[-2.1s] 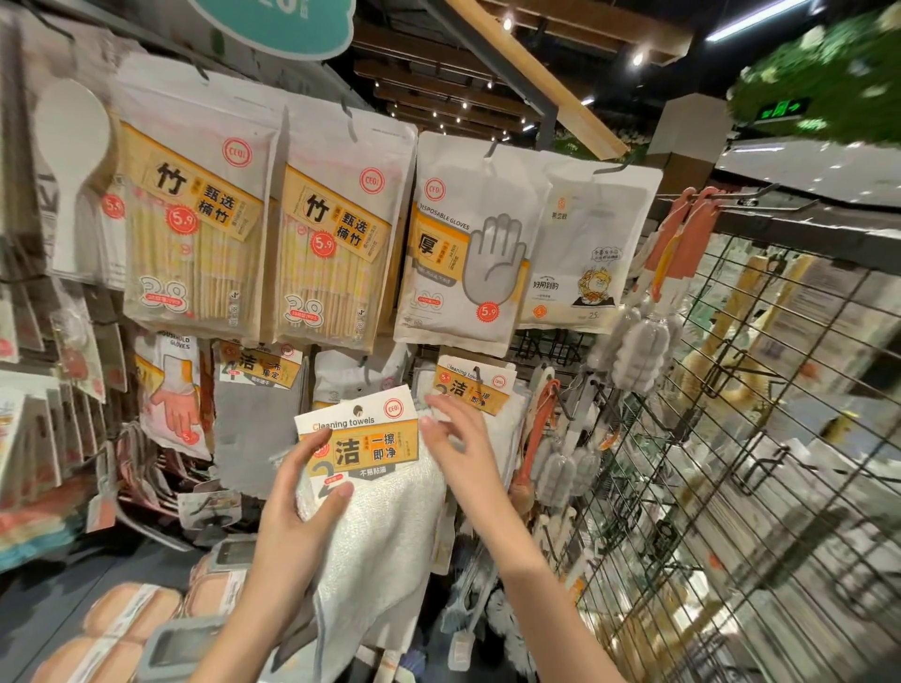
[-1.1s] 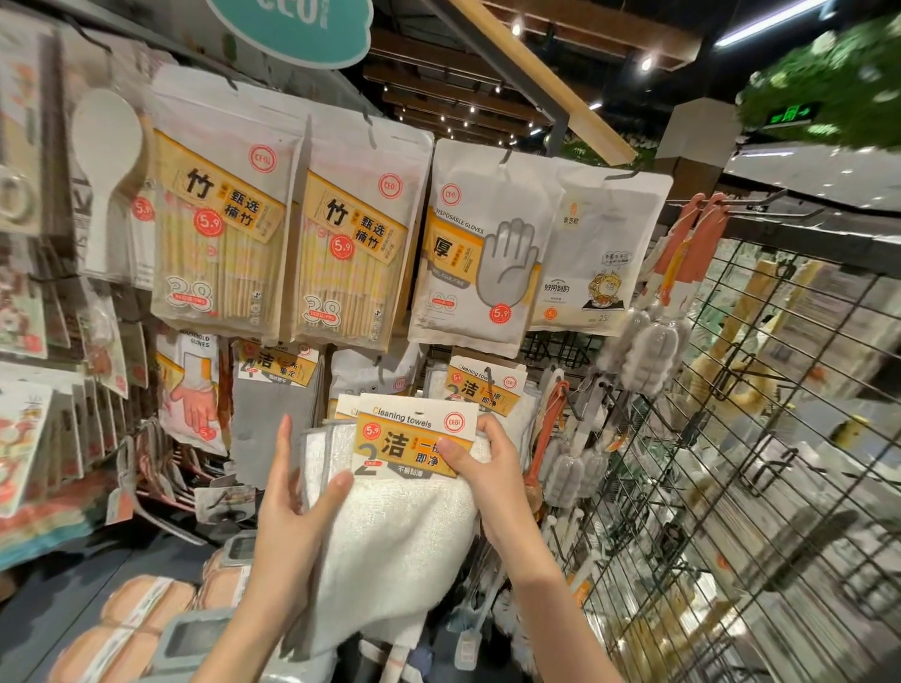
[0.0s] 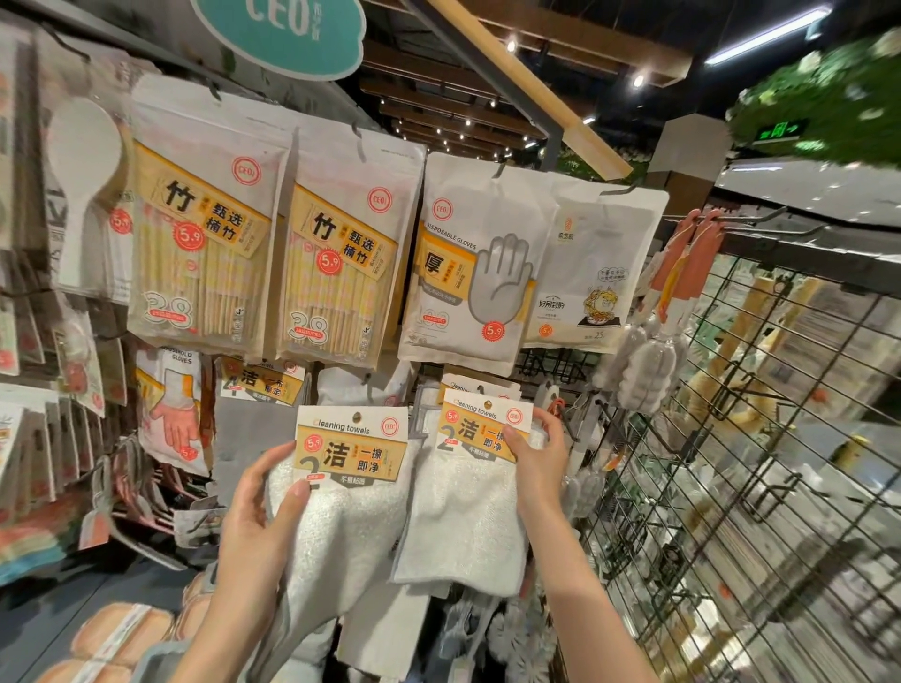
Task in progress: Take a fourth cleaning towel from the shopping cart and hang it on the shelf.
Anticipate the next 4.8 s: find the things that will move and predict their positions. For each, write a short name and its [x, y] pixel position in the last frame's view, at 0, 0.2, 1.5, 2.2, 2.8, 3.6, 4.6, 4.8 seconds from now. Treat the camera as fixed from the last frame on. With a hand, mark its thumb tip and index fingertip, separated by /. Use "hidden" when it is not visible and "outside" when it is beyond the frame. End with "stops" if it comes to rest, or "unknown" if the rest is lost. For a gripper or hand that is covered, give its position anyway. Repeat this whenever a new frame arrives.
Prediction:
white cleaning towel with yellow label: [466, 496] [471, 485] [484, 395] hidden hidden hidden hidden hidden
white cleaning towel with yellow label: [339, 521] [350, 517] [452, 506] [467, 465] [471, 438] [493, 474] hidden hidden
left hand: [310, 482]/[304, 445] [318, 483]/[310, 445] [417, 465]/[430, 448] [442, 431]/[453, 392] [449, 435]/[454, 384] [255, 568]/[253, 507] unknown
right hand: [506, 427]/[527, 408] [504, 421]/[521, 401] [488, 456]/[493, 420] [507, 430]/[506, 391] [497, 438]/[508, 397] [308, 564]/[311, 499] unknown

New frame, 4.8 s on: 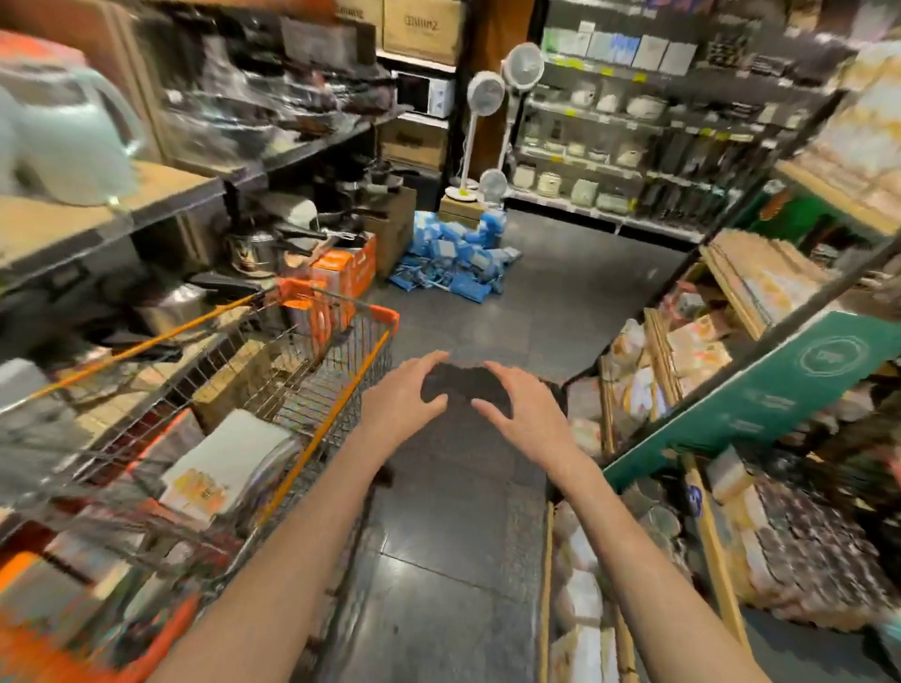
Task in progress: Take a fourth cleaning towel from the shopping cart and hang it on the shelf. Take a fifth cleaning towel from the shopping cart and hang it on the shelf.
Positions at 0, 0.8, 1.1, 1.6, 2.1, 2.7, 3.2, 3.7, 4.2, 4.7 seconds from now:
white cleaning towel with yellow label: [229, 463] [229, 463] [229, 463] [229, 463] [235, 461] [246, 467] [248, 466] [250, 466] [250, 466] [230, 447]
left hand: [446, 395]/[447, 351] [317, 326]/[289, 305] [276, 369]/[242, 361] [217, 441]/[180, 454] [213, 469]/[182, 501] [232, 484]/[185, 504] [236, 480]/[187, 502] [238, 478]/[193, 493] [236, 478]/[191, 493] [208, 465]/[164, 463]
right hand: [471, 398]/[485, 360] [317, 323]/[310, 303] [281, 353]/[265, 337] [226, 417]/[206, 405] [191, 471]/[167, 458] [193, 489]/[157, 481] [197, 487]/[170, 484] [200, 487]/[171, 487] [199, 486]/[171, 485] [182, 452]/[162, 445]

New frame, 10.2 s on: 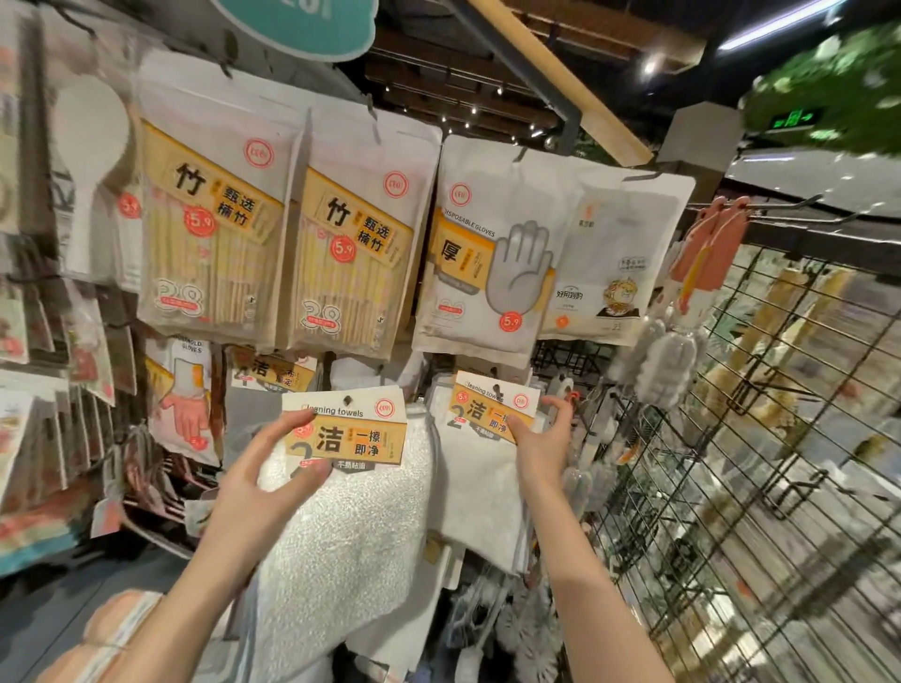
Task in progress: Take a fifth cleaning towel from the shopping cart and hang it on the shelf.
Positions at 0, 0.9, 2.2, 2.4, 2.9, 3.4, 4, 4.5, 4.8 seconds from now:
white cleaning towel with yellow label: [483, 469] [489, 446] [497, 385] [497, 385] [497, 385] [497, 385] hidden hidden hidden
white cleaning towel with yellow label: [345, 524] [364, 515] [407, 537] [430, 529] [444, 522] [465, 502] [486, 479] [479, 450] [481, 448]
left hand: [332, 458]/[321, 409] [353, 452]/[347, 398] [396, 467]/[350, 389] [388, 464]/[363, 399] [386, 461]/[372, 422] [363, 463]/[354, 427] [344, 455]/[333, 421] [336, 456]/[330, 420] [341, 456]/[338, 419]
right hand: [510, 418]/[534, 401] [504, 408]/[514, 387] [443, 449]/[472, 429] [467, 440]/[494, 418] [496, 434]/[522, 410] [508, 431]/[527, 405] [514, 420]/[535, 401] [504, 409]/[508, 385] [494, 412]/[505, 392]

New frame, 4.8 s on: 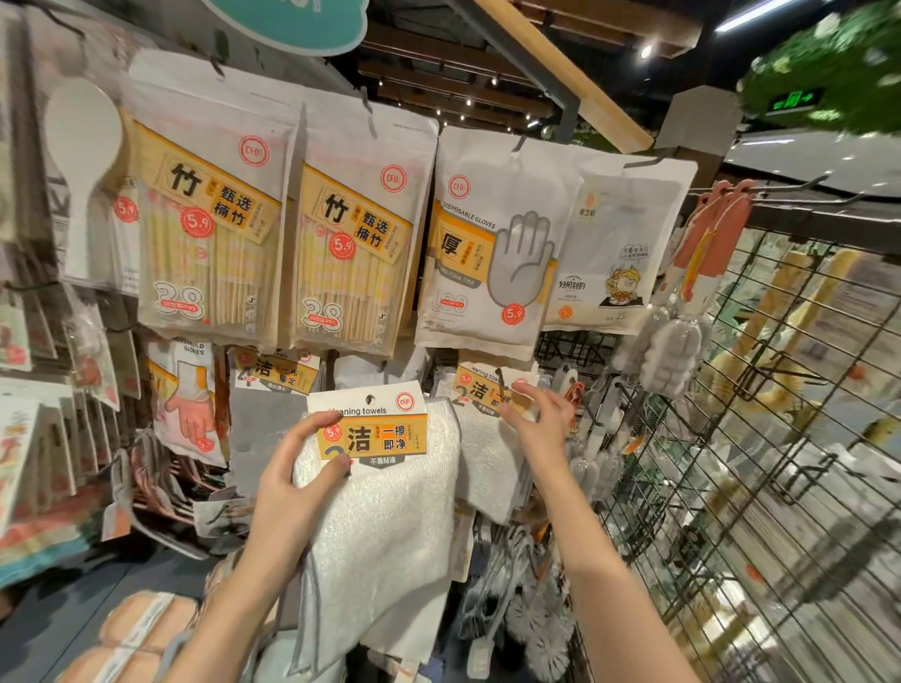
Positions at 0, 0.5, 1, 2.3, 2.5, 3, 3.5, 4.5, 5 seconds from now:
white cleaning towel with yellow label: [487, 442] [501, 396] [501, 396] hidden hidden hidden hidden hidden hidden
white cleaning towel with yellow label: [380, 507] [402, 555] [383, 601] [351, 566] [378, 550] [458, 500] [477, 452] [552, 410] [552, 410]
white cleaning towel with yellow label: hidden hidden hidden [281, 550] [291, 540] [323, 522] [353, 503] [407, 508] [431, 518]
left hand: [348, 455]/[344, 418] [369, 465]/[365, 424] [367, 474]/[330, 410] [276, 486]/[263, 429] [279, 473]/[261, 424] [297, 458]/[278, 412] [323, 449]/[322, 415] [378, 451]/[355, 400] [402, 463]/[382, 414]
right hand: [499, 406]/[510, 386] [441, 418]/[444, 393] [437, 457]/[445, 419] [512, 449]/[532, 421] [514, 449]/[534, 421] [534, 429]/[547, 404] [517, 410]/[519, 398] [487, 404]/[484, 385] [459, 435]/[471, 395]

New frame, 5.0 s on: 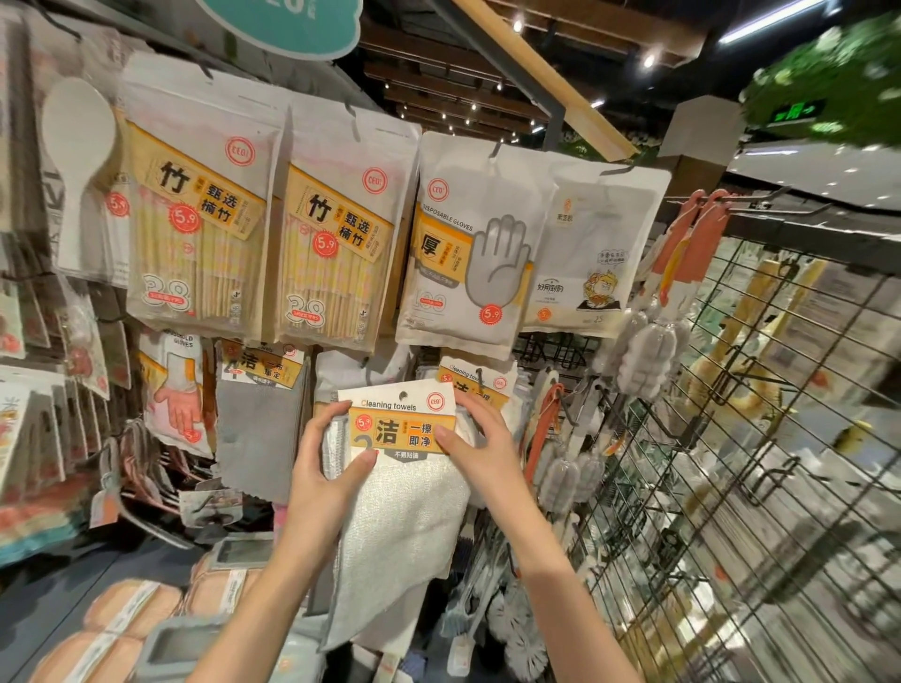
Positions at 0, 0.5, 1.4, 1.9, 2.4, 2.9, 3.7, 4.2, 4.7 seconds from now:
white cleaning towel with yellow label: [398, 507] [417, 511] [460, 483] [460, 472] [466, 448] [469, 439] [482, 387] stops
white cleaning towel with yellow label: hidden hidden [364, 495] [358, 486] [365, 478] [367, 476] [388, 490] [395, 506] [405, 503]
left hand: [374, 453]/[355, 406] [396, 448]/[371, 406] [353, 435]/[343, 404] [338, 434]/[328, 404] [335, 427]/[324, 396] [343, 430]/[329, 392] [365, 444]/[339, 391] [370, 446]/[338, 397] [338, 418]/[341, 396]
right hand: [431, 428]/[445, 390] [445, 435]/[471, 405] [498, 420]/[520, 390] [497, 415]/[511, 398] [483, 408]/[495, 377] [481, 419]/[501, 377] [466, 422]/[442, 392] [435, 432]/[449, 396] [446, 445]/[462, 405]

